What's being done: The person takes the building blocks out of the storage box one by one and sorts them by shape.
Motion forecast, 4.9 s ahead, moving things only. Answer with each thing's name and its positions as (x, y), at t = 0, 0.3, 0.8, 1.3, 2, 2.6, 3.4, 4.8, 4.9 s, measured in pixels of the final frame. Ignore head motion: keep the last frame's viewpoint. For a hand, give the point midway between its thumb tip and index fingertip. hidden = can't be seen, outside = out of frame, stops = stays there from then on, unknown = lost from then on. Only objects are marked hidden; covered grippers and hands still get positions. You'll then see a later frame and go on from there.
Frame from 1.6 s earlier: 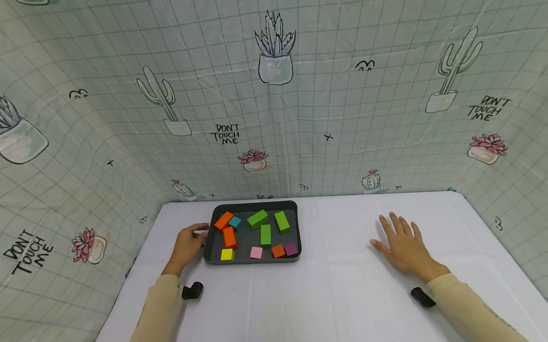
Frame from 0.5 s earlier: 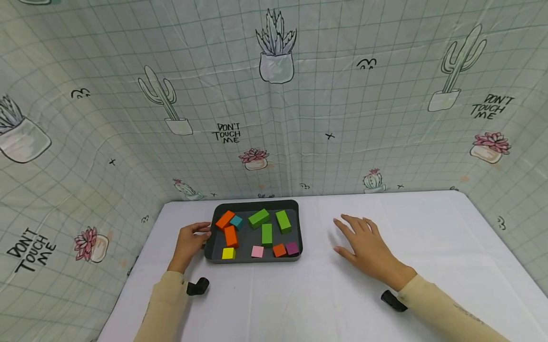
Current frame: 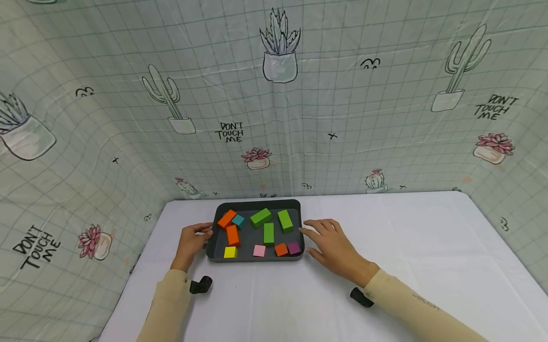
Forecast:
purple cube block: (294, 248) (294, 248) (292, 247) (291, 247) (291, 245) (300, 229) (317, 216) hidden hidden
right hand: (305, 239) (296, 242) (292, 246) (291, 247) (291, 247) (300, 230) (316, 215) (301, 208) (296, 211)

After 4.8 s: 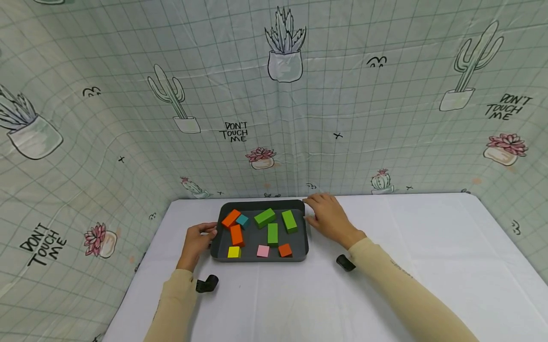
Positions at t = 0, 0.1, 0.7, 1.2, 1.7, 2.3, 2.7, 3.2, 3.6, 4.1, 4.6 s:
green rectangular block: (289, 221) (289, 221) (289, 221) (289, 222) (289, 223) (294, 222) (309, 221) (322, 235) (324, 244) stops
right hand: (306, 209) (300, 212) (291, 223) (289, 223) (289, 224) (293, 222) (308, 220) (322, 233) (324, 242) (321, 244) (308, 240)

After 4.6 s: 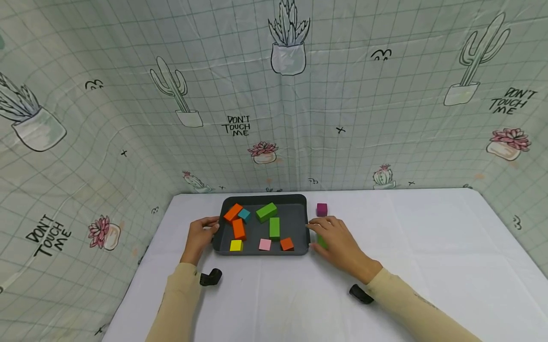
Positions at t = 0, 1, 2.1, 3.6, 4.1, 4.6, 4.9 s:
orange cube block: (287, 244) (287, 244) (330, 215) (337, 211) stops
right hand: (310, 234) (289, 243) (332, 215) (339, 210) stops

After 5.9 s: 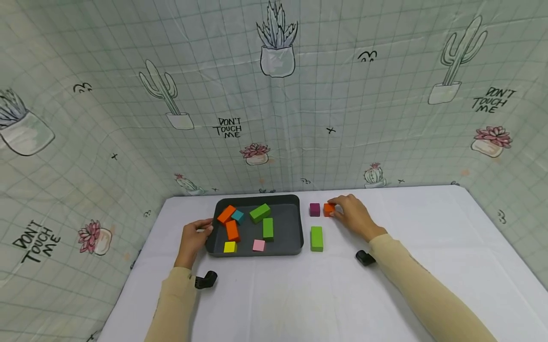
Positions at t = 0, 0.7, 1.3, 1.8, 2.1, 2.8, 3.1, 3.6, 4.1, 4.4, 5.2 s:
green rectangular block: (268, 229) (268, 229) (268, 229) (270, 229) (280, 223) (325, 222) (334, 226) (336, 236) stops
right hand: (331, 207) (286, 225) (270, 228) (271, 227) (280, 221) (325, 221) (334, 225) (336, 233) (335, 236) (333, 235) (274, 241)

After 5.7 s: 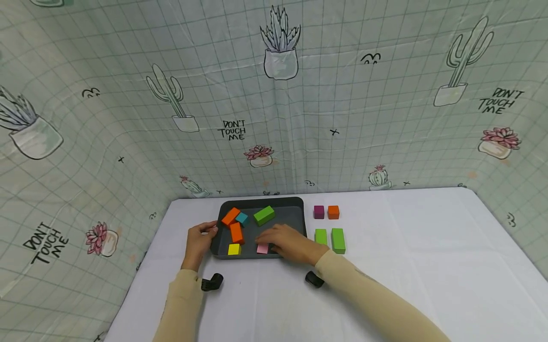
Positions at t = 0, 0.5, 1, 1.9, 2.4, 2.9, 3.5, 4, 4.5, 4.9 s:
pink cube block: (263, 248) (269, 247) (288, 235) (343, 219) (352, 218) (349, 217) (346, 212) stops
right hand: (267, 244) (270, 246) (288, 235) (343, 219) (353, 217) (351, 215) (347, 210) (347, 210) (326, 212) (300, 216)

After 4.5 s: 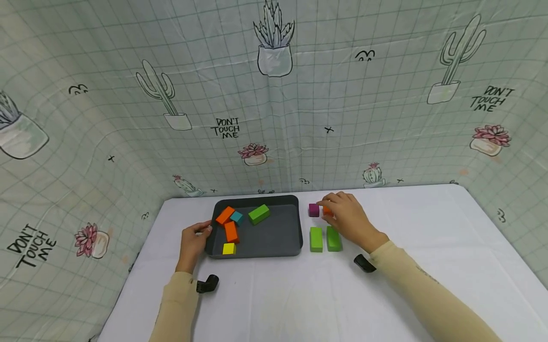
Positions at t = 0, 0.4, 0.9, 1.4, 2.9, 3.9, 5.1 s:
green rectangular block: (259, 214) (259, 214) (259, 214) (256, 215) (264, 221) (297, 212) (351, 228)
right hand: (322, 211) (295, 214) (269, 215) (262, 215) (263, 221) (297, 212) (351, 226)

